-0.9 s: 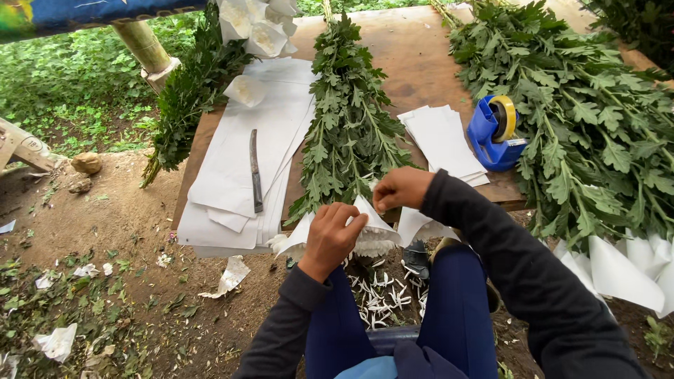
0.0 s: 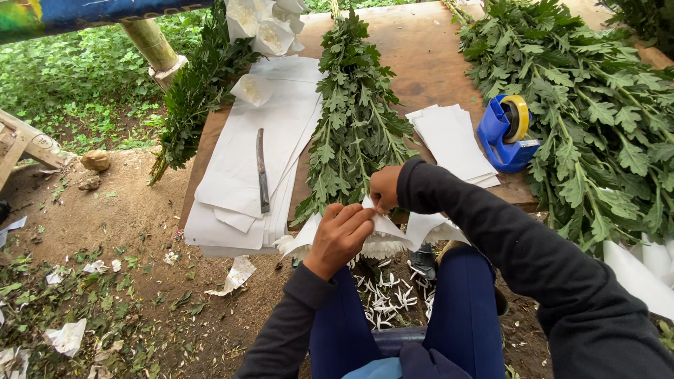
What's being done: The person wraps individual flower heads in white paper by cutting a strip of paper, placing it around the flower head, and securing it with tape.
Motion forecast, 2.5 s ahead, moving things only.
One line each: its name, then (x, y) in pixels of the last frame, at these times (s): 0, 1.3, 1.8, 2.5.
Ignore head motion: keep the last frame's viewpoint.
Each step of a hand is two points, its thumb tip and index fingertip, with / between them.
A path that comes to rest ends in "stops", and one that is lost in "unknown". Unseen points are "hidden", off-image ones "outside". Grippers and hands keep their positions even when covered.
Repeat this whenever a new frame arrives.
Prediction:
left hand: (376, 216)/(370, 227) (369, 239)/(367, 249) (385, 307)/(387, 313) (392, 316)/(393, 322)
right hand: (377, 211)/(382, 209) (436, 144)/(437, 139) (459, 189)/(448, 176) (462, 186)/(452, 177)

